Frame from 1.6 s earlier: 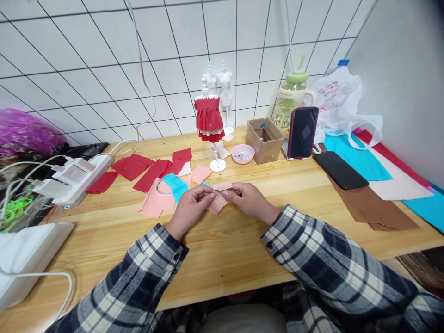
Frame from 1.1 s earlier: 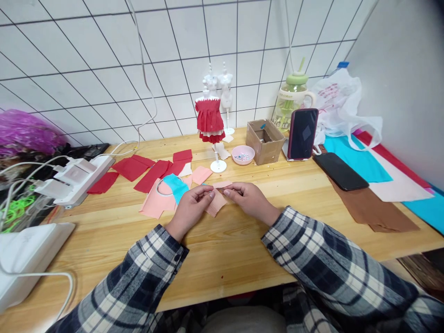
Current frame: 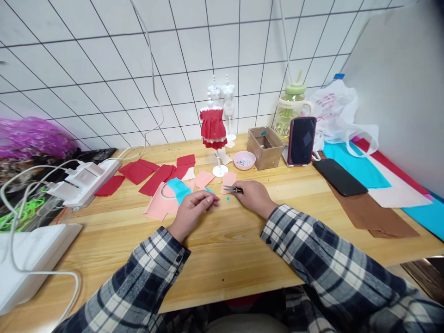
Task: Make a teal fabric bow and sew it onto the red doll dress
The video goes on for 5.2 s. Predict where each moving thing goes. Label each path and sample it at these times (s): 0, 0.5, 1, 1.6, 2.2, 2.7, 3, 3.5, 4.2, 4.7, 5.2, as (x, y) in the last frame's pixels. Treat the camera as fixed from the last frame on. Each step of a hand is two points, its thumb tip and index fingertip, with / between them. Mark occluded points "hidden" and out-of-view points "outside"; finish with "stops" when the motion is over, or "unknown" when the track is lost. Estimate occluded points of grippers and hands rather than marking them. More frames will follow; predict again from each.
small pink fabric piece: (210, 197) (207, 198) (220, 201) (207, 192) (212, 194) (214, 195) (214, 195) (216, 195) stops
black thread snips: (233, 190) (226, 213) (239, 186) (225, 197) stops
left hand: (213, 196)/(216, 201) (211, 191)/(218, 194) (227, 208)/(224, 218) (215, 193)/(215, 200) (219, 198)/(217, 206) (219, 198)/(218, 208) (218, 197)/(219, 204) stops
right hand: (232, 190)/(231, 188) (225, 211)/(217, 208) (227, 192)/(229, 193) (229, 190)/(229, 203) (228, 192)/(229, 204) stops

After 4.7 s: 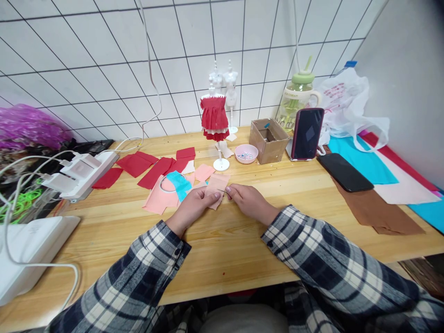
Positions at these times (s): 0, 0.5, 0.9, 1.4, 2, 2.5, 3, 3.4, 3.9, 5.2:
small pink fabric piece: (217, 190) (218, 192) (218, 194) (219, 192) (220, 191) (220, 191) (220, 192) (221, 193) (221, 196) (218, 202)
right hand: (227, 189)/(229, 200) (227, 189)/(230, 200) (226, 189)/(228, 200) (226, 187)/(226, 197) (225, 189)/(225, 197) (225, 188)/(227, 197) (225, 188)/(226, 198) (225, 189)/(225, 197) (224, 191)/(222, 194) (224, 198)/(221, 195)

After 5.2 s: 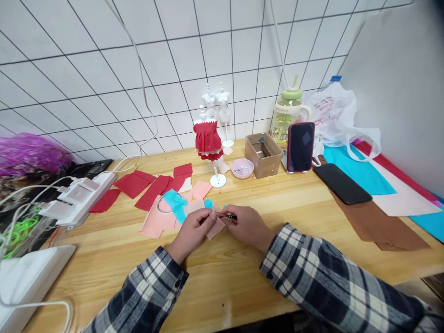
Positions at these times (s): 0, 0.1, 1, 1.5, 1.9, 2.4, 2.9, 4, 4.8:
small pink fabric piece: (216, 225) (216, 228) (199, 213) (198, 206) (204, 211) (194, 208) (184, 205) stops
black thread snips: (228, 216) (229, 219) (229, 218) (232, 216) (224, 221) (230, 223) (235, 198) (235, 194) (235, 194)
small teal fabric piece: (209, 204) (209, 204) (209, 204) (209, 204) (205, 208) (211, 230) (220, 235) (221, 205) (225, 205)
left hand: (219, 215)/(221, 222) (220, 218)/(222, 224) (198, 206)/(202, 211) (202, 202)/(202, 197) (203, 203)/(205, 203) (195, 202)/(197, 197) (221, 234)/(220, 228) (226, 223)/(226, 216) (226, 218)/(227, 221)
right hand: (222, 219)/(219, 215) (223, 222)/(220, 221) (231, 223)/(223, 215) (235, 222)/(224, 213) (227, 225)/(219, 212) (233, 225)/(229, 223) (232, 203)/(235, 199) (230, 219)/(230, 220) (231, 217)/(230, 217)

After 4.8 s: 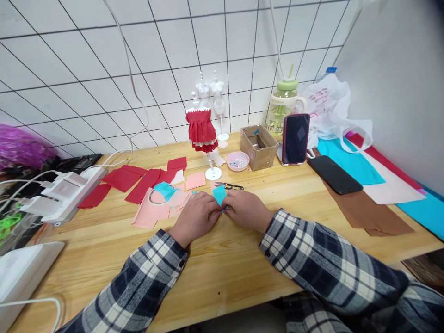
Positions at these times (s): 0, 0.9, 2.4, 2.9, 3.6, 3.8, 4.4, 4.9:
small teal fabric piece: (220, 196) (218, 198) (222, 201) (222, 201) (222, 204) stops

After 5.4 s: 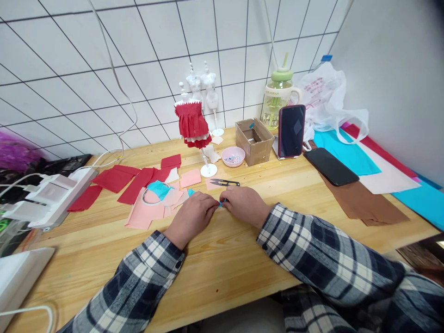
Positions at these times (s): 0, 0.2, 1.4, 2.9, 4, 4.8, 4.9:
black thread snips: (225, 182) (225, 182) (224, 184) (239, 175) stops
right hand: (223, 203)/(224, 204) (223, 203)/(224, 203) (232, 186)/(233, 183) (222, 204)/(222, 205) stops

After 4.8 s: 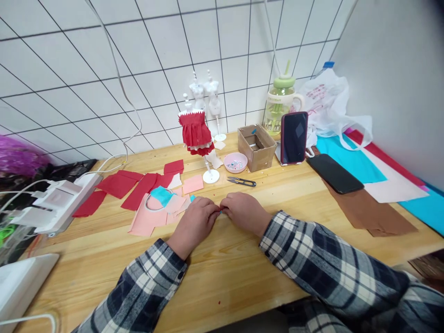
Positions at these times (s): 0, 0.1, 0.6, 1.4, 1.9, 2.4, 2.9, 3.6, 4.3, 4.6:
small teal fabric piece: (221, 211) (220, 211) (221, 211) (221, 212) (216, 212) (221, 211) (221, 214) (219, 210) (218, 205) (218, 202)
right hand: (223, 209)/(225, 212) (223, 209)/(225, 212) (224, 208)/(225, 209) (224, 210)/(225, 210) (220, 211)/(222, 209) (222, 211)/(224, 211) (225, 208)/(225, 207) (245, 189)/(246, 190) (217, 211)/(218, 212) (219, 206)/(220, 209)

